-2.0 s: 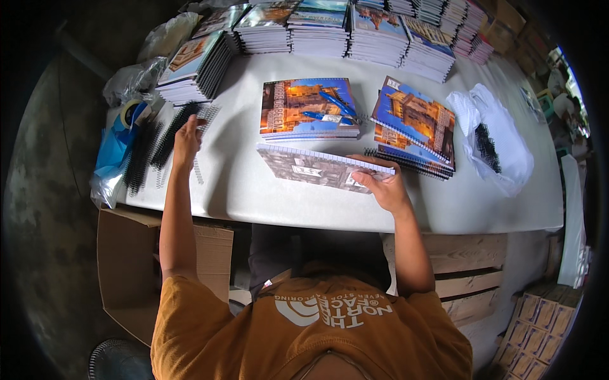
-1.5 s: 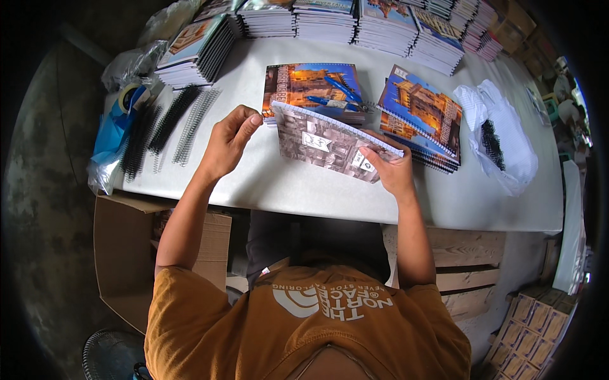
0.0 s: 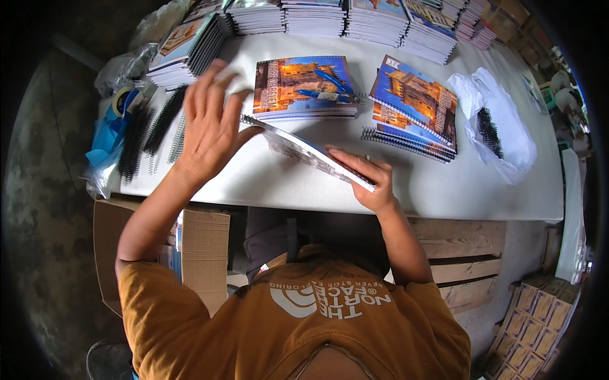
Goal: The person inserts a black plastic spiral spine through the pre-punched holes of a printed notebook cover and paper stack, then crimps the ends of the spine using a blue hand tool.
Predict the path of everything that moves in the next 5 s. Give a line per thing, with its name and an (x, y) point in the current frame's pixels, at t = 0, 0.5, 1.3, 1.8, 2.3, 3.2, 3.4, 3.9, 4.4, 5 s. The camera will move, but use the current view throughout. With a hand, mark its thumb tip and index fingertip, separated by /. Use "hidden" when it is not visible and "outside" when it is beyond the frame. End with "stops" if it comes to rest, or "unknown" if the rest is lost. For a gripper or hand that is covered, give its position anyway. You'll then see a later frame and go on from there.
castle-cover notebook: (306, 152) (305, 181) (297, 178) (285, 185) (280, 173) (279, 146) (310, 147) (329, 177) (398, 95) (410, 104)
black plastic spiral coil: (233, 117) (227, 142) (254, 153) (243, 165) (256, 161) (280, 137) (318, 127) (357, 147) (380, 150) (406, 131)
left hand: (260, 137)/(247, 101) (265, 177)/(201, 135) (286, 205)/(232, 139) (267, 211)/(197, 137) (293, 236)/(263, 183) (334, 229)/(301, 167) (278, 170)/(276, 138) (305, 134)/(309, 127) (377, 63)/(368, 53) (404, 121)/(381, 98)
right hand: (344, 168)/(333, 150) (323, 190)/(318, 173) (316, 189)/(309, 172) (311, 197)/(306, 180) (308, 196)/(301, 175) (298, 190)/(302, 150) (308, 194)/(321, 126) (330, 147)/(338, 138) (496, 124)/(500, 117) (456, 127)/(454, 130)

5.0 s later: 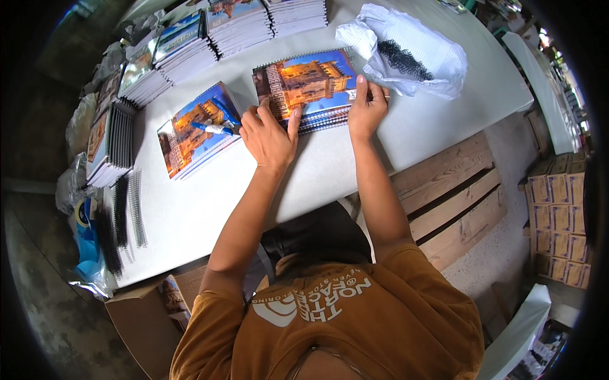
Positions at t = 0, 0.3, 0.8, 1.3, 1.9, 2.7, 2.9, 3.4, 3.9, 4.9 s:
castle-cover notebook: (200, 129) (200, 129) (195, 127) (200, 129) (198, 132) (107, 153) (171, 162) (216, 197) (219, 186) (215, 192)
black plastic spiral coil: hidden hidden hidden hidden hidden hidden hidden (138, 208) (137, 211) (152, 230)
blue crimping pliers: (221, 122) (221, 122) (212, 128) (255, 177) (262, 173) (200, 130) stops
left hand: (297, 107)/(266, 99) (261, 113)/(238, 100) (199, 156)/(198, 143) (201, 158)/(200, 141) (203, 159)/(201, 139) (98, 197)/(96, 185) (157, 218)/(135, 208) (142, 195)/(131, 196) (136, 202)/(137, 193) (148, 198)/(159, 209)
right hand: (357, 78)/(359, 83) (362, 82)/(367, 80) (233, 147)/(220, 141) (283, 185)/(274, 183) (282, 179)/(278, 171) (202, 163)/(195, 133) (209, 158)/(204, 142) (244, 188)/(234, 176) (245, 175)/(234, 162) (245, 182)/(230, 172)

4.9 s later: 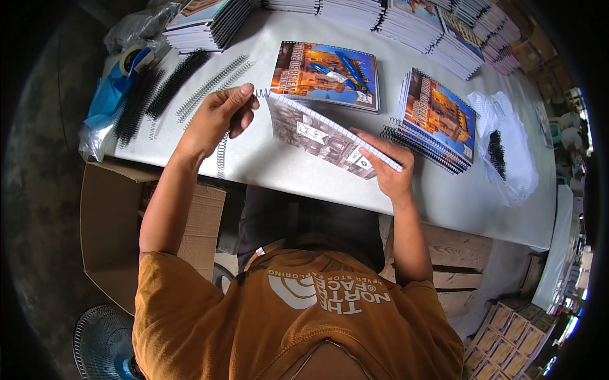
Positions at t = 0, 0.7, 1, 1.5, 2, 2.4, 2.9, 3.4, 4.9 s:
castle-cover notebook: (328, 138) (324, 144) (328, 150) (323, 150) (308, 163) (307, 180) (304, 177) (310, 168) (355, 176)
black plastic spiral coil: (226, 123) (250, 95) (254, 101) (249, 101) (236, 108) (248, 143) (253, 143) (260, 131) (387, 154)
left hand: (254, 89)/(251, 109) (254, 106)/(257, 87) (258, 108)/(257, 94) (265, 116)/(248, 67) (274, 174)/(217, 105) (292, 189)/(252, 128) (293, 222)/(270, 168) (308, 231)/(297, 166) (336, 132)/(342, 122)
right hand: (360, 152)/(359, 134) (351, 163)/(346, 141) (346, 168)/(346, 146) (346, 171)/(343, 150) (337, 179)/(337, 160) (328, 183)/(327, 167) (321, 185)/(322, 166) (318, 178)/(316, 159) (352, 146)/(357, 138)

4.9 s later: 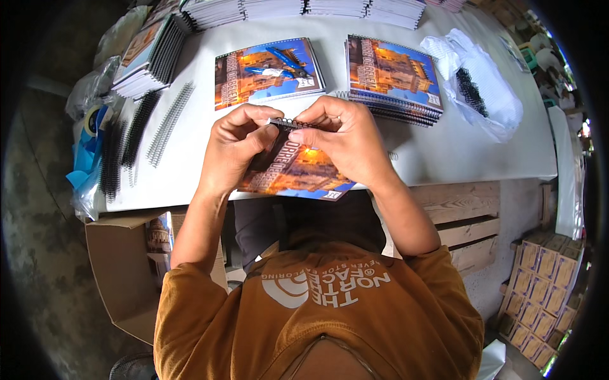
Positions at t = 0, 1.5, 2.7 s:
castle-cover notebook: (300, 166) (393, 70) (393, 70)
castle-cover notebook: (267, 73) (267, 62) (286, 141)
black plastic spiral coil: (328, 133) (389, 95) (389, 95)
left hand: (274, 128)/(277, 117) (245, 79)/(245, 66) (180, 112)/(172, 113)
right hand: (296, 137)/(298, 127) (413, 106)/(438, 103) (314, 148)/(304, 130)

